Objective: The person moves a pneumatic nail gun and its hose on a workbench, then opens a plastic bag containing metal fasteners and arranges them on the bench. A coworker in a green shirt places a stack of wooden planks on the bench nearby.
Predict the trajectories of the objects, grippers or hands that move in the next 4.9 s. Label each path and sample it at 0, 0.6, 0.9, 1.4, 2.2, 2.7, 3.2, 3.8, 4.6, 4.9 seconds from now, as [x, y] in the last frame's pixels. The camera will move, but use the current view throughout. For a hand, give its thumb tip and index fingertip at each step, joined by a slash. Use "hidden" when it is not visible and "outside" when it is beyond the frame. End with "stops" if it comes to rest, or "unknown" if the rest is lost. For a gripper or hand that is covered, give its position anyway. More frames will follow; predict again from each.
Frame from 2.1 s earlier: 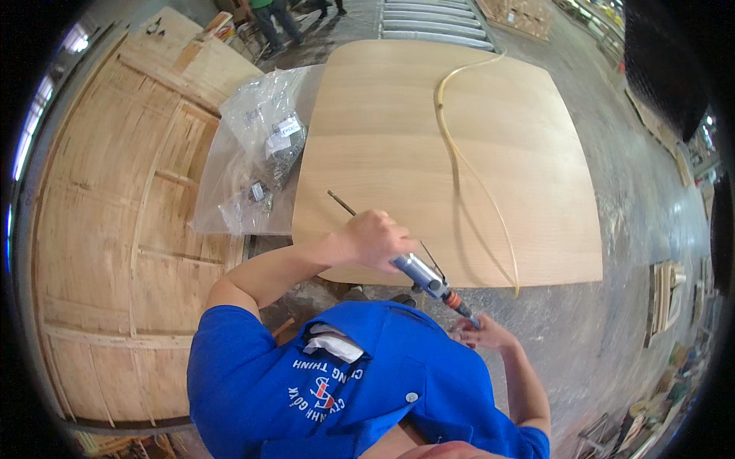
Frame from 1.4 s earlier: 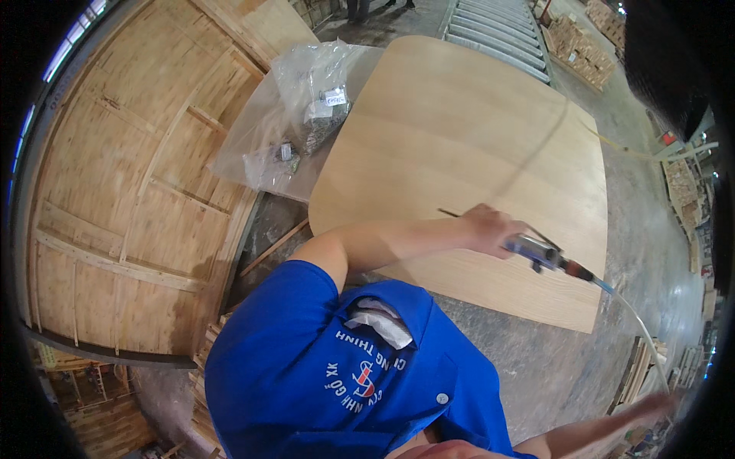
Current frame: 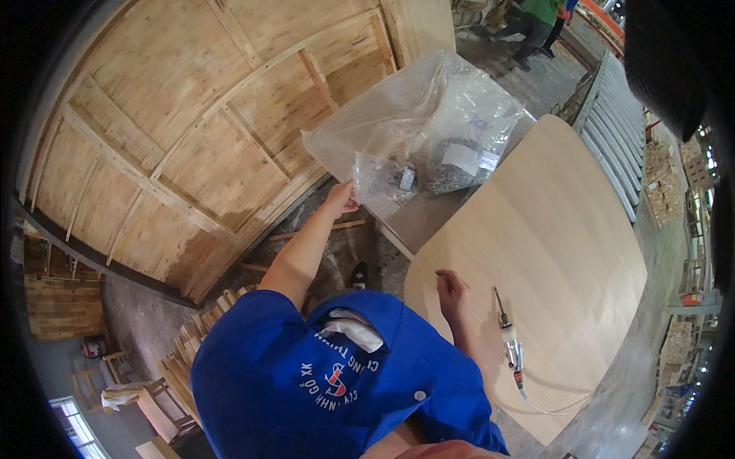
small plastic bag of screws: [390, 181] [401, 182] [389, 187] [396, 195] [380, 197] [388, 181] [387, 178] [425, 199] [494, 354] [494, 364]
left hand: [357, 181]/[359, 188] [411, 210]/[409, 208] [407, 203]/[404, 198] [402, 198]/[401, 195] [396, 190]/[394, 194] [385, 192]/[385, 194] [385, 192]/[387, 197] [418, 177]/[411, 188] [484, 311]/[479, 313] [482, 329]/[475, 333]
right hand: [443, 279]/[442, 275] [405, 200]/[414, 202] [409, 187]/[405, 192] [408, 183]/[407, 190] [401, 187]/[400, 190] [387, 202]/[390, 203] [384, 200]/[387, 206] [476, 211]/[469, 211] [488, 353]/[488, 351] [503, 349]/[496, 341]

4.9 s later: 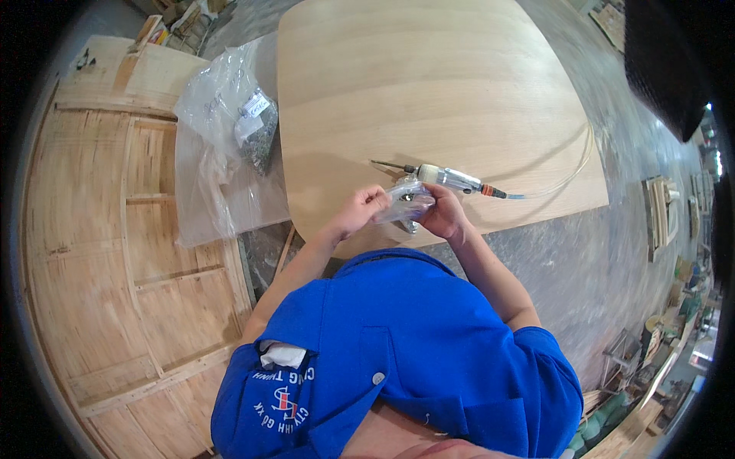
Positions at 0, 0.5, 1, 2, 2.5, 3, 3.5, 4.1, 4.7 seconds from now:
small plastic bag of screws: [405, 204] [405, 204] [397, 200] [400, 198] [404, 205] [398, 203] [400, 217] stops
left hand: [385, 193]/[387, 201] [395, 196]/[395, 197] [378, 185]/[385, 183] [379, 194]/[375, 186] [389, 198]/[383, 194] [376, 195]/[385, 197] [289, 149]/[273, 146] [237, 103]/[232, 110] [180, 73]/[188, 72]
right hand: [425, 182]/[411, 185] [429, 184]/[413, 182] [412, 199]/[410, 202] [413, 184]/[403, 188] [420, 199]/[422, 189] [422, 186]/[415, 190] [411, 207]/[419, 213] [414, 207]/[420, 216] [411, 200]/[405, 210]

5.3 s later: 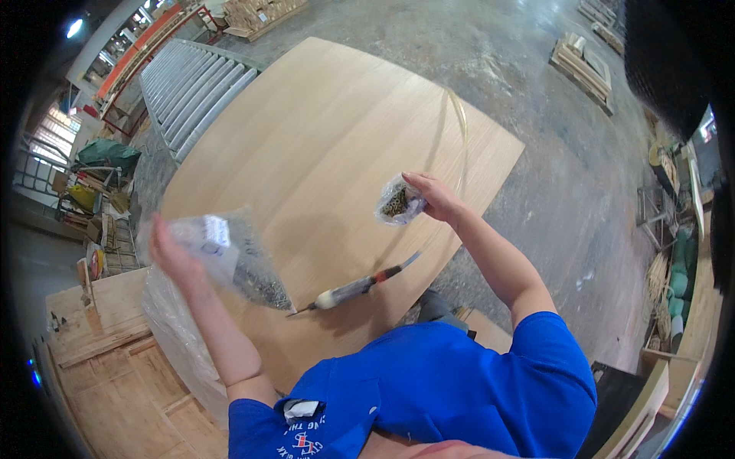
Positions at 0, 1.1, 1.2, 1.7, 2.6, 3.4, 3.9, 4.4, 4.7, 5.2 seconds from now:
small plastic bag of screws: [399, 201] [443, 154] stops
large plastic bag of screws: [230, 258] [367, 174] stops
left hand: [152, 220]/[164, 214] [453, 257]/[459, 243] [482, 241]/[491, 228] [491, 190]/[492, 163] [478, 179]/[485, 155] [500, 153]/[495, 142] [501, 153]/[500, 141] [486, 165]/[480, 165] [380, 189]/[361, 199] [338, 204]/[335, 205]
right hand: [406, 170]/[399, 180] [509, 291]/[509, 292] [523, 292]/[523, 294] [567, 277]/[564, 280] [549, 305]/[547, 305] [519, 323]/[515, 324] [539, 312]/[534, 313] [568, 213]/[566, 213] [521, 138]/[516, 137] [354, 156]/[348, 146]

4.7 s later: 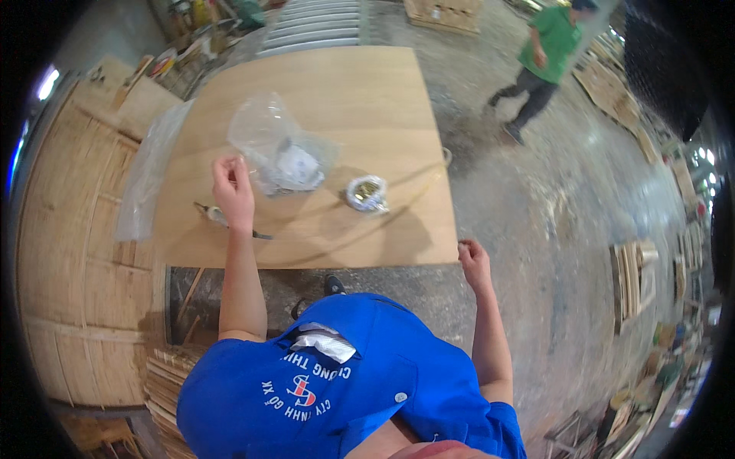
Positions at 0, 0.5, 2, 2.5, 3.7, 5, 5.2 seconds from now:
large plastic bag of screws: [285, 155] [284, 159] [290, 154] [297, 160] [317, 181] [306, 183] [311, 185]
white paper label: [297, 163] [298, 166] [322, 149] [306, 150] hidden [295, 189] [301, 190]
left hand: [249, 160]/[241, 158] [254, 159]/[258, 160] [249, 167]/[250, 174] [259, 167]/[256, 163] [267, 159]/[280, 172] [279, 195]/[280, 198] [288, 195]/[291, 194]
right hand: [461, 248]/[461, 245] [286, 138]/[297, 131] [316, 135]/[318, 120] [326, 125]/[329, 112] [342, 129]/[333, 139] [328, 171]/[322, 146] [325, 164]/[328, 165]

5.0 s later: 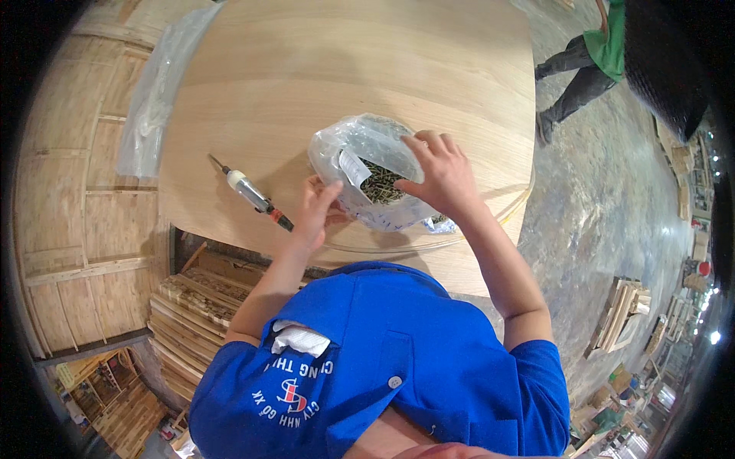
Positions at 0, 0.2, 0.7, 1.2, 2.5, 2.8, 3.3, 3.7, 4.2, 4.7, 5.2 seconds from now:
large plastic bag of screws: [373, 174] [376, 172] [372, 185] [376, 182] [407, 156] [407, 177] [408, 164] [411, 135] [396, 153] [405, 156] [392, 162]
white paper label: [354, 169] [359, 167] [376, 185] [380, 199] [417, 169] [420, 192] [419, 190] [420, 137] [405, 177] [400, 162] [385, 163]
left hand: [333, 181]/[331, 178] [344, 183]/[347, 177] [319, 189]/[334, 186] [336, 165]/[334, 155] [393, 128]/[386, 127] [393, 129]/[396, 143] [369, 159]/[379, 162] [353, 116]/[364, 122] [380, 185]/[385, 181] [358, 167]/[367, 157] [372, 132]/[365, 128]
right hand: [409, 175]/[411, 137] [403, 154]/[405, 152] [435, 125]/[436, 130] [420, 189]/[426, 181] [428, 127]/[430, 129] [433, 128]/[428, 137] [446, 163]/[457, 160] [476, 130]/[462, 124] [416, 138]/[423, 125] [450, 119]/[438, 124] [426, 131]/[433, 127]

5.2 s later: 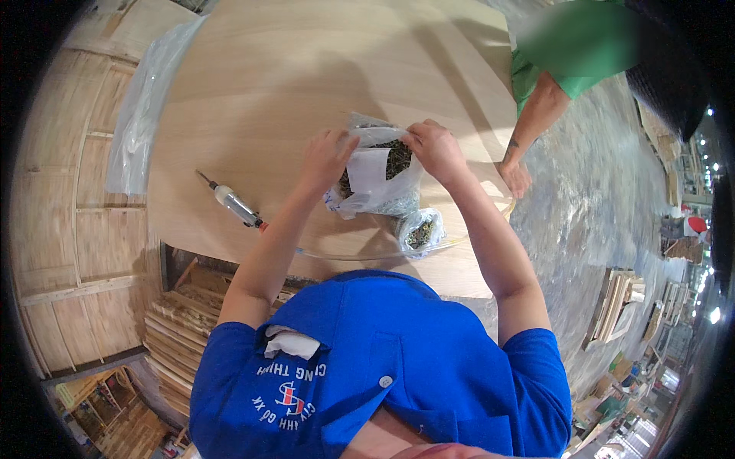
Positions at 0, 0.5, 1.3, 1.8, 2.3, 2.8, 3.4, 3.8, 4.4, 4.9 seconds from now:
large plastic bag of screws: [374, 170] [388, 157] [389, 158] [386, 187] [388, 180] [397, 153] [392, 158] stops
white paper label: [367, 171] [391, 166] [383, 170] [384, 199] [384, 193] [400, 169] [469, 177] [499, 227] [458, 247] hidden
left hand: [353, 141]/[346, 137] [347, 112]/[361, 121] [370, 113]/[365, 120] [380, 154]/[361, 133] [370, 125]/[360, 137] [368, 112]/[361, 108] [369, 212]/[372, 197] [408, 226]/[411, 201] [459, 231]/[469, 227] [277, 206]/[291, 215]
right hand: [407, 136]/[413, 132] [390, 107]/[391, 112] [414, 133]/[418, 133] [437, 154]/[445, 155] [434, 171]/[426, 173] [447, 137]/[450, 138] [477, 190]/[472, 175] [500, 244]/[501, 226] [476, 254]/[463, 241] [456, 227]/[451, 218]

